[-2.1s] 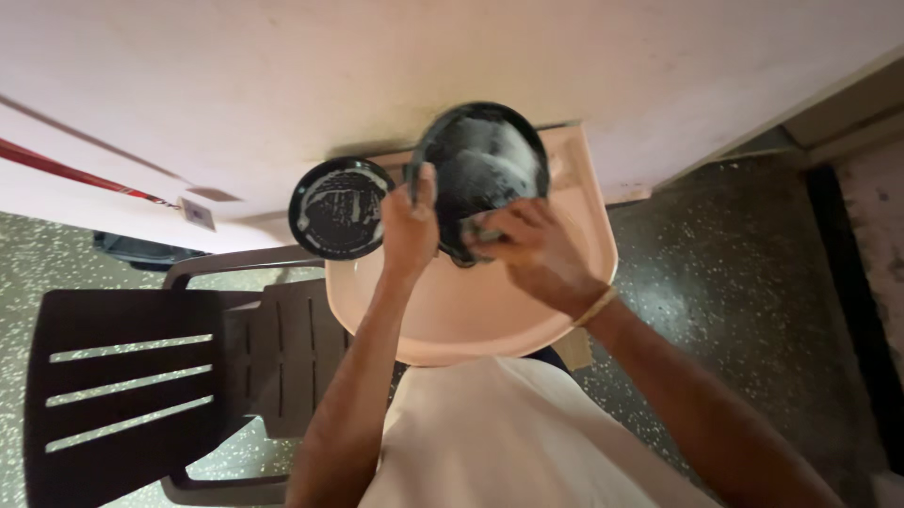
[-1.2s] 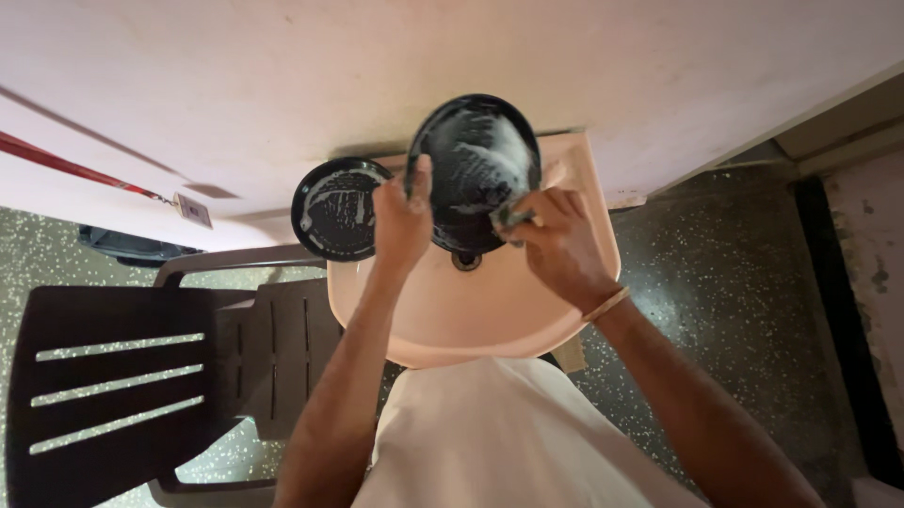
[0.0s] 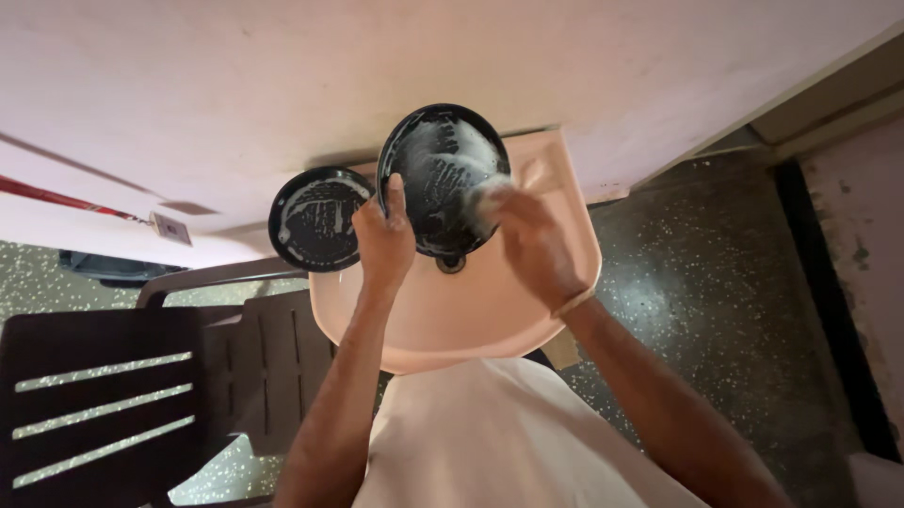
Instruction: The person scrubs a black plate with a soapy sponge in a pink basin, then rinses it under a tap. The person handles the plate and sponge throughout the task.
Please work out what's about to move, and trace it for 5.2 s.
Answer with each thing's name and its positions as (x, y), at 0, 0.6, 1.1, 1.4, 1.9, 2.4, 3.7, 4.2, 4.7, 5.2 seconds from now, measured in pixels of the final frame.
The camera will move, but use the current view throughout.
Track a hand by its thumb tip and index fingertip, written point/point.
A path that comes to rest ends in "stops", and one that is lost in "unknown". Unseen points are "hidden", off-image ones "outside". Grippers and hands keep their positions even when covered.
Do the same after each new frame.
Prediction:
black plate: (444, 179) (445, 184) (461, 183) (458, 190) (452, 196) (464, 200) (463, 219) (458, 233) (477, 228) (478, 231)
soapy green sponge: (486, 205) (486, 206) (488, 198) (477, 208) (483, 193) (491, 176) (485, 186) (459, 262) (544, 207) (555, 194)
left hand: (399, 181)/(406, 211) (404, 181)/(411, 202) (411, 180)/(414, 205) (411, 185)/(413, 211) (410, 191)/(412, 223) (422, 191)/(420, 215) (427, 202)/(418, 228) (422, 214)/(426, 242) (435, 225)/(435, 207) (443, 221)/(453, 219)
right hand: (505, 224)/(484, 213) (506, 225)/(487, 218) (511, 218)/(492, 205) (500, 223)/(486, 220) (506, 210)/(490, 203) (510, 199)/(494, 191) (501, 205)/(490, 191) (473, 285)/(463, 269) (535, 217)/(521, 212) (549, 195)/(554, 193)

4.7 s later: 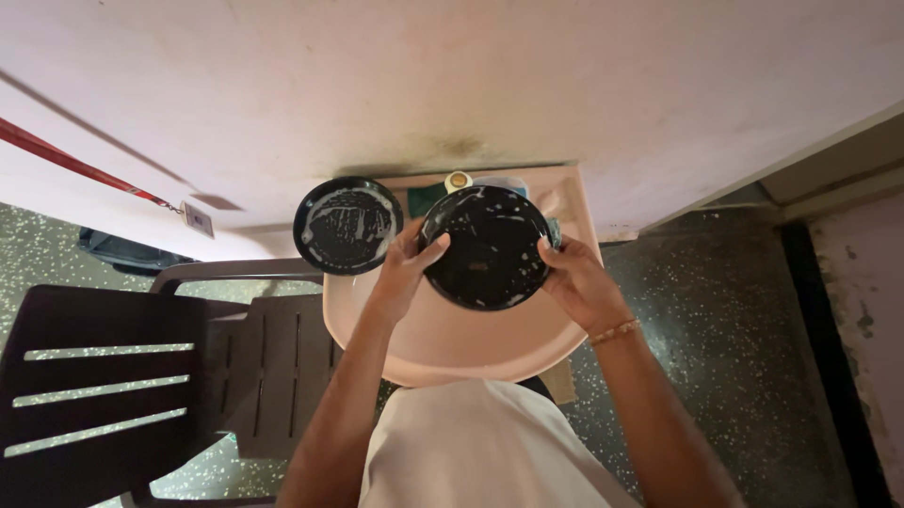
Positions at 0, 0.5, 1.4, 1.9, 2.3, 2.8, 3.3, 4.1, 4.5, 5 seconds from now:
black plate: (486, 247) (486, 250) (485, 261) (487, 255) (472, 225) (461, 219) (467, 215) (459, 219) (464, 222) (471, 232)
soapy green sponge: (552, 233) (563, 222) (493, 229) (484, 229) (465, 262) (478, 267) (499, 247) (500, 258) (511, 226) (491, 219)
left hand: (445, 241)/(446, 224) (454, 237)/(462, 237) (454, 227)/(459, 265) (436, 220)/(458, 236) (450, 220)/(455, 217) (434, 215)/(441, 207) (429, 214)/(432, 202) (416, 213)/(418, 205) (427, 208)/(434, 205) (445, 215)/(450, 216)
right hand: (542, 242)/(529, 236) (557, 222)/(562, 221) (511, 260)/(483, 224) (494, 267)/(470, 231) (480, 303)/(453, 277) (484, 295)/(459, 270) (519, 281)/(489, 257) (518, 288)/(496, 264) (529, 251)/(500, 221) (513, 250)/(481, 223)

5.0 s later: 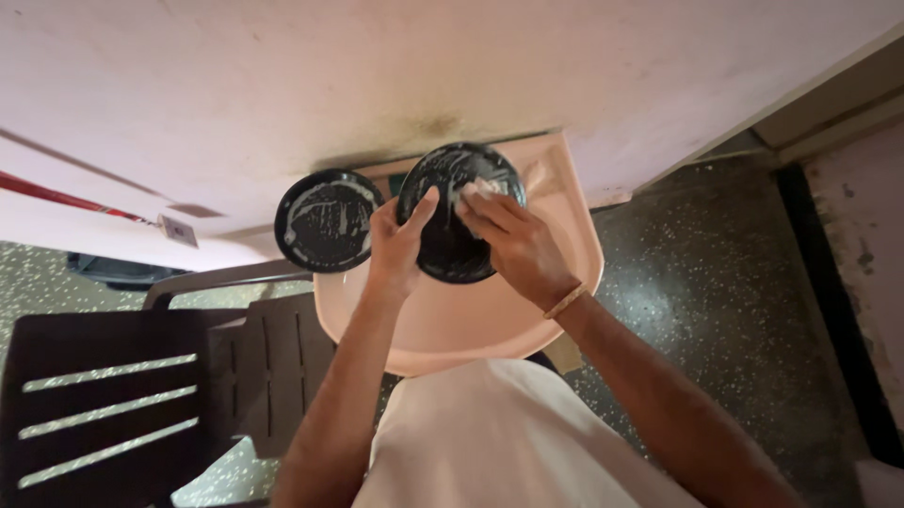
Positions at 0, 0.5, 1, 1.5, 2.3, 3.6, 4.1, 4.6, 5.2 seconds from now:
black plate: (460, 212) (459, 230) (454, 222) (457, 218) (463, 227) (476, 256) (461, 240) (455, 235) (455, 203)
soapy green sponge: (479, 196) (453, 215) (463, 207) (461, 219) (497, 177) (496, 199) (517, 195) (517, 203) (534, 193)
left hand: (431, 196)/(438, 197) (426, 193)/(438, 209) (428, 184)/(438, 202) (433, 183)/(438, 205) (468, 218)/(458, 213) (468, 235)/(467, 209) (450, 224)/(447, 215) (436, 219)/(438, 205) (431, 204)/(425, 194)
right hand: (505, 226)/(468, 202) (488, 238)/(449, 218) (490, 234)/(452, 209) (485, 238)/(455, 219) (514, 203)/(485, 162) (518, 205)/(485, 186) (530, 210)/(501, 187) (540, 216)/(510, 188) (537, 210)/(520, 181)

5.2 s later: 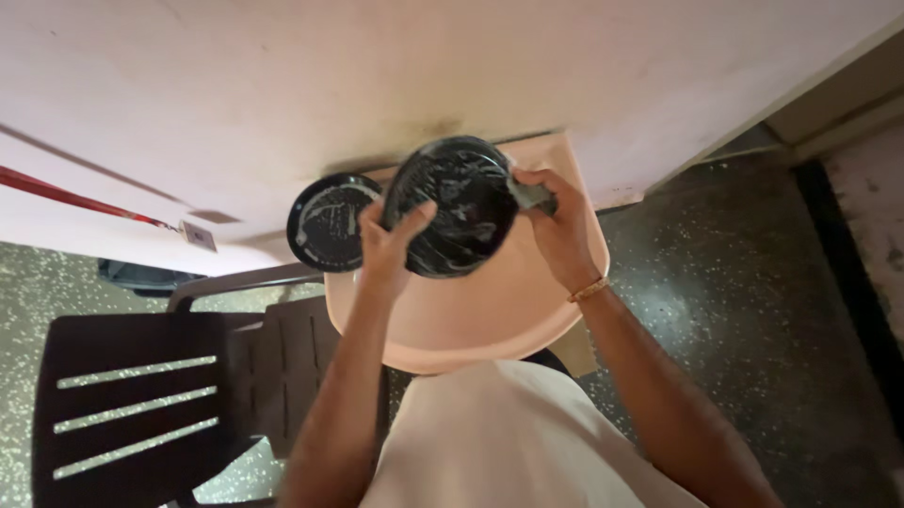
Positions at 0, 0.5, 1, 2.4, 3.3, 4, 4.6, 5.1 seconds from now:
black plate: (451, 206) (466, 247) (461, 234) (478, 240) (463, 210) (463, 237) (460, 243) (472, 254)
soapy green sponge: (530, 195) (476, 208) (494, 193) (507, 188) (524, 181) (479, 193) (487, 199) (472, 208)
left hand: (427, 207)/(421, 197) (469, 229)/(467, 210) (453, 219)/(449, 207) (465, 223)/(466, 200) (446, 210)/(446, 195) (460, 219)/(457, 200) (458, 224)/(455, 198) (469, 235)/(471, 221)
right hand: (534, 212)/(515, 184) (500, 210)/(471, 192) (509, 208)/(482, 180) (525, 198)/(494, 171) (525, 190)/(513, 167) (516, 205)/(477, 180) (518, 211)/(472, 182) (501, 213)/(452, 194)

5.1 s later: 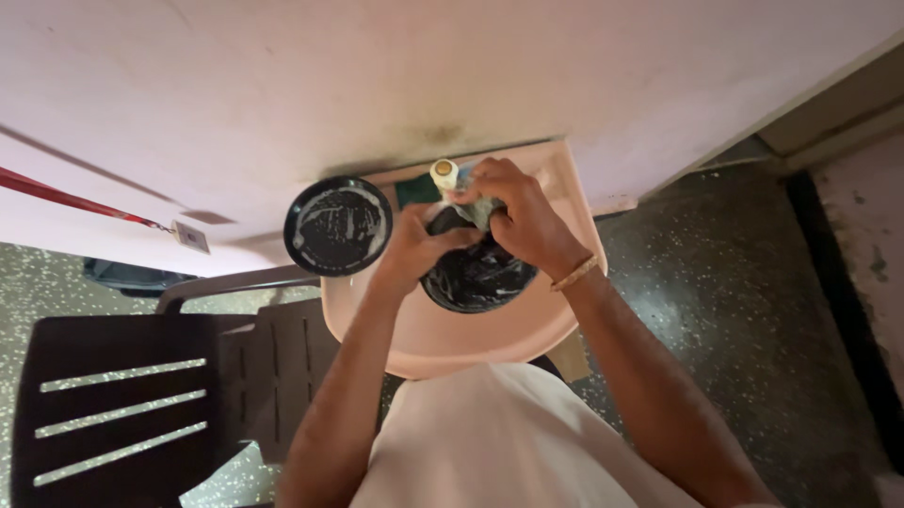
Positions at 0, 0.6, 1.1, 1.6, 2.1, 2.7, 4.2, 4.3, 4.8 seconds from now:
black plate: (477, 257) (458, 208) (469, 219) (489, 225) (495, 227) (443, 209) (445, 214) (455, 210) (464, 200)
soapy green sponge: (479, 210) (519, 178) (490, 171) (466, 229) (478, 226) (474, 235) (508, 228) (505, 230) (454, 237)
left hand: (475, 237)/(477, 224) (428, 202)/(427, 194) (431, 177)/(441, 209) (445, 180)/(471, 188) (437, 190)/(459, 215) (375, 179)/(403, 186) (388, 169)/(410, 176) (388, 177)/(411, 186) (400, 183)/(414, 217)
right hand: (508, 217)/(460, 196) (519, 193)/(510, 160) (502, 222)/(460, 194) (503, 261)/(455, 249) (506, 262)/(467, 248) (502, 267)/(467, 251) (536, 260)/(504, 249) (522, 262)/(492, 245) (472, 270)/(447, 251)

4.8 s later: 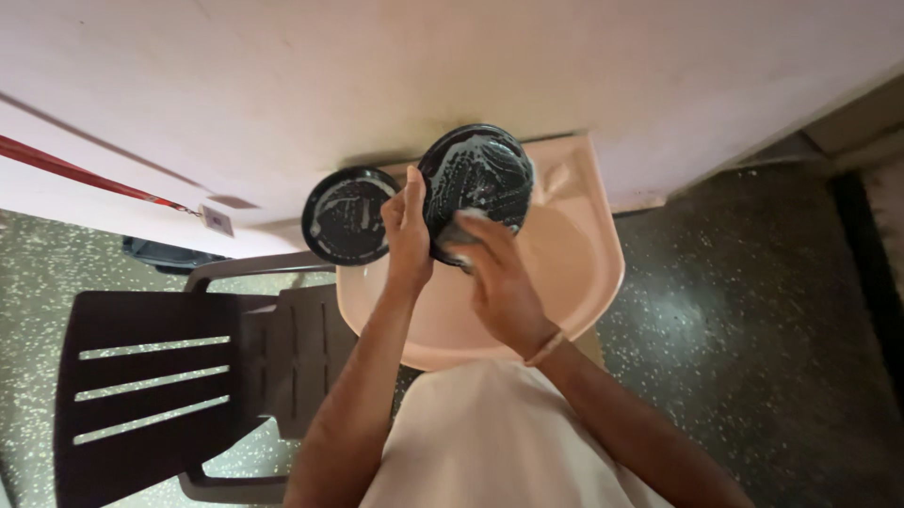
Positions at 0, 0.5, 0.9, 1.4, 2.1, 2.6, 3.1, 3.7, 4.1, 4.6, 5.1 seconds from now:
soapy green sponge: (460, 233) (451, 241) (463, 249) (472, 267) (463, 255) (464, 244) (465, 238) (475, 229) (492, 227) (511, 224) (502, 227)
right hand: (478, 267)/(453, 247) (468, 276)/(442, 264) (478, 280)/(451, 267) (487, 281)/(470, 250) (483, 276)/(459, 245) (489, 265)/(465, 233) (488, 263)/(469, 234) (495, 261)/(476, 233) (513, 251)/(494, 222) (525, 247)/(511, 228) (522, 247)/(507, 230)

